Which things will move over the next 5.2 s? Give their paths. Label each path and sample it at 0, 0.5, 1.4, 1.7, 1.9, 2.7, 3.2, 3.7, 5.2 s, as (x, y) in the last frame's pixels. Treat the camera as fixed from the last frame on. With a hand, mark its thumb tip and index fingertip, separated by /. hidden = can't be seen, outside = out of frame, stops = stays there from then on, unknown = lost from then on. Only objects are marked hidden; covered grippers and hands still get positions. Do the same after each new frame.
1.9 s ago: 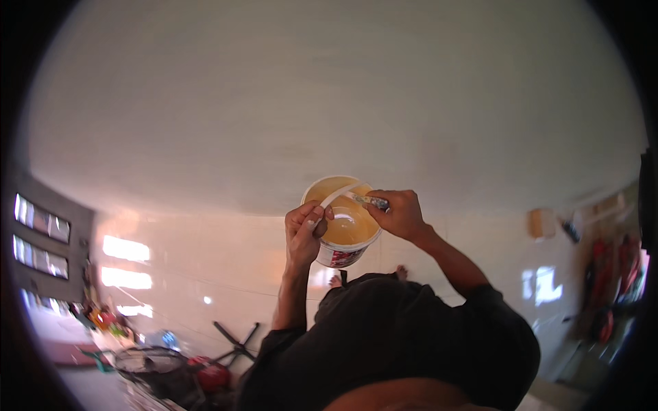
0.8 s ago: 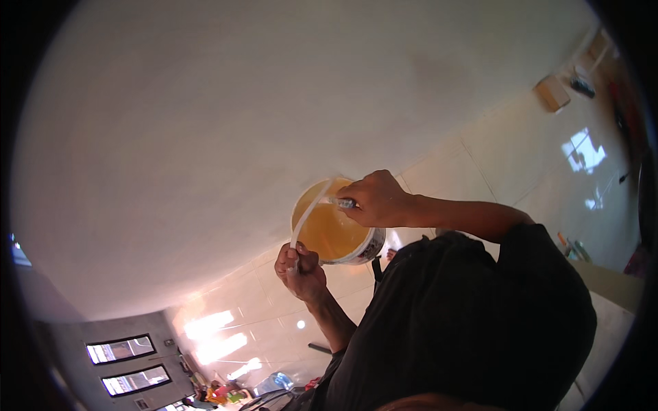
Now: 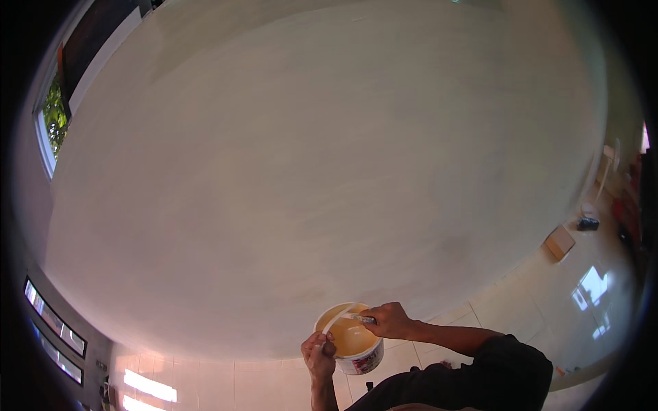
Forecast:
white plastic paint bucket: (351, 338) (348, 338) (353, 341) (344, 345) (345, 347) (343, 358) (335, 368) (351, 352) (417, 323)
wide paintbrush: (358, 316) (354, 322) (393, 278) (374, 79) (336, 18) (214, 49) (228, 48) (470, 10) (493, 19)
left hand: (319, 336)/(330, 339) (317, 334)/(327, 337) (318, 336)/(327, 341) (320, 337)/(330, 340) (318, 339)/(328, 341) (315, 354)/(325, 356) (301, 366)/(310, 369) (311, 351)/(317, 358) (380, 319)/(379, 328)
right hand: (362, 325)/(363, 316) (358, 323)/(356, 318) (410, 264)/(410, 267) (409, 74)/(402, 78) (359, 9)/(359, 14) (203, 69)/(206, 69) (228, 35)/(244, 46) (475, 1)/(478, 8) (504, 16)/(503, 22)

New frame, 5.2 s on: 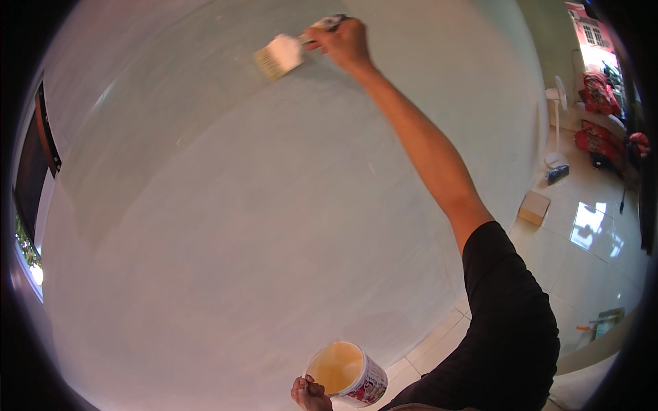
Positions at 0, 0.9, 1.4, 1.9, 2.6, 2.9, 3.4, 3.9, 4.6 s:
white plastic paint bucket: (347, 373) (351, 367) (344, 376) (305, 402) outside (259, 406) (269, 403) outside (300, 395)
wide paintbrush: (298, 44) (372, 8) (214, 88) (212, 291) (300, 374) (287, 382) (302, 392) (316, 389) (317, 385)
left hand: (306, 377)/(308, 384) (311, 368)/(316, 382) (305, 381)/(312, 389) (280, 403)/(293, 404) (258, 405)/(274, 406) (251, 406)/(263, 409) (259, 407)/(272, 407) (278, 403)/(291, 405) (279, 400)/(292, 400)
right hand: (309, 31)/(313, 38) (369, 3)/(380, 5) (213, 94)/(220, 93) (218, 277)/(218, 275) (301, 361)/(301, 359) (289, 371)/(291, 370) (299, 395)/(309, 388) (313, 391)/(319, 384) (318, 382)/(321, 377)

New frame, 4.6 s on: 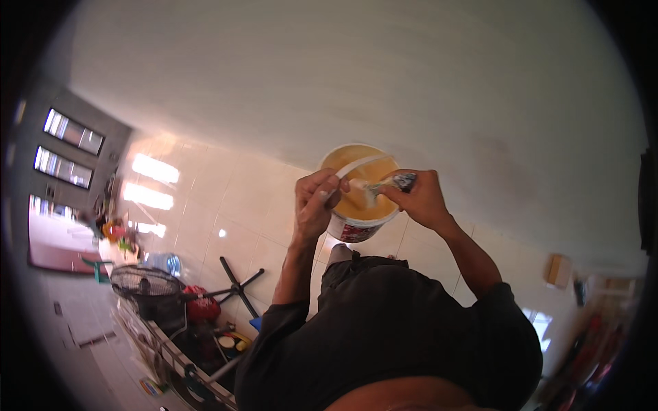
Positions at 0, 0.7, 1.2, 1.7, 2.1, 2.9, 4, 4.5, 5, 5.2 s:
white plastic paint bucket: (360, 191) (337, 211) (289, 224) (302, 216) (296, 219) (322, 200) (327, 204) stops
wide paintbrush: (377, 188) (376, 191) (329, 221) (346, 196) (336, 211) (356, 190) (353, 202) (358, 196) (362, 188) (362, 188)
left hand: (331, 179)/(342, 188) (318, 188)/(329, 202) (282, 202)/(295, 215) (291, 195)/(306, 204) (290, 197)/(304, 207) (303, 182)/(316, 193) (305, 180)/(315, 192) stops
right hand: (384, 189)/(388, 184) (377, 201)/(382, 190) (337, 220)/(340, 216) (350, 204)/(354, 194) (341, 211)/(345, 209) (360, 196)/(365, 191) (358, 203)/(361, 200) (358, 205)/(367, 195) (362, 197)/(369, 188) (361, 199)/(369, 189)

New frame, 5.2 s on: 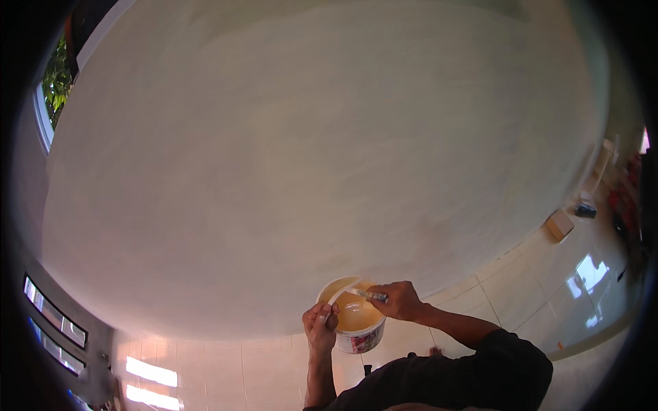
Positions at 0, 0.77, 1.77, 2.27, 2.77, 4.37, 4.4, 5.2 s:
wide paintbrush: (366, 294) (378, 300) (413, 23) (370, 24) (299, 40) (400, 201) (403, 220) (361, 306)
left hand: (326, 306)/(335, 311) (327, 303)/(338, 308) (319, 309)/(328, 312) (323, 310)/(333, 312) (317, 309)/(325, 313) (319, 317)/(324, 327) (320, 315)/(326, 325) (329, 306)/(340, 311)
right hand: (370, 300)/(371, 292) (387, 297)/(386, 294) (430, 21)/(428, 24) (363, 25)/(371, 23) (299, 37)/(316, 46) (421, 189)/(420, 191) (422, 203)/(420, 205) (365, 310)/(369, 303)

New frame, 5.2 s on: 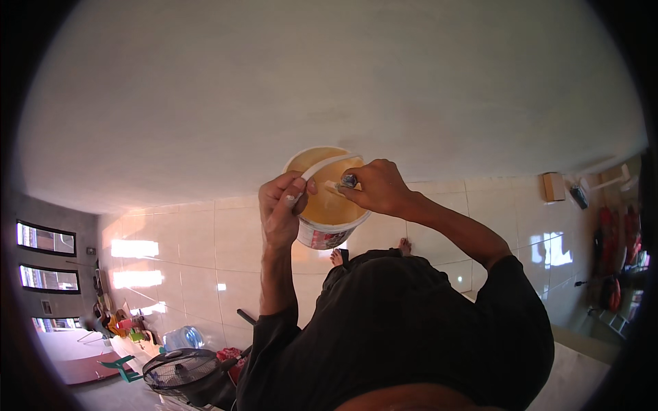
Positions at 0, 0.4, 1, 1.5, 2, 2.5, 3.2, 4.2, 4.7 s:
wide paintbrush: (340, 184) (330, 186) (342, 177) (344, 192) (352, 172) (340, 193) (352, 178) (343, 187) (347, 165)
right hand: (344, 191)/(351, 183) (335, 193)/(342, 187) (343, 187)/(347, 176) (353, 190)/(354, 186) (358, 184)/(358, 170) (346, 190)/(348, 188) (358, 181)/(362, 174) (349, 184)/(352, 182) (352, 173)/(351, 161)

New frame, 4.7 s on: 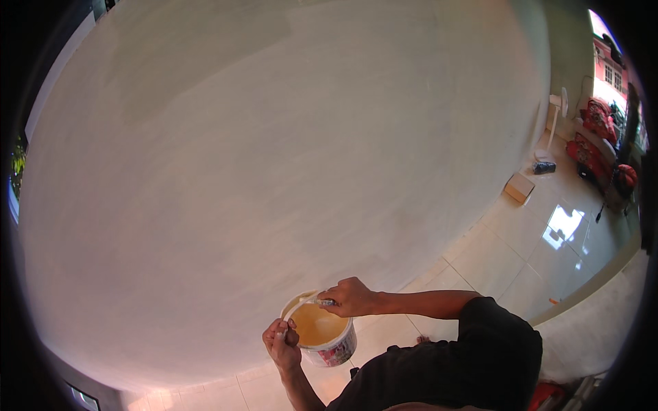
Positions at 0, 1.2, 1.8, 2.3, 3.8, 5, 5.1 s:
wide paintbrush: (319, 302) (325, 304) (322, 299) (325, 313) (343, 55) (321, 67) (363, 56)
right hand: (325, 306)/(320, 299) (331, 304)/(331, 299) (329, 306)/(327, 295) (327, 311)/(329, 308) (357, 49)/(358, 52) (331, 58)/(334, 65) (373, 50)/(374, 57)

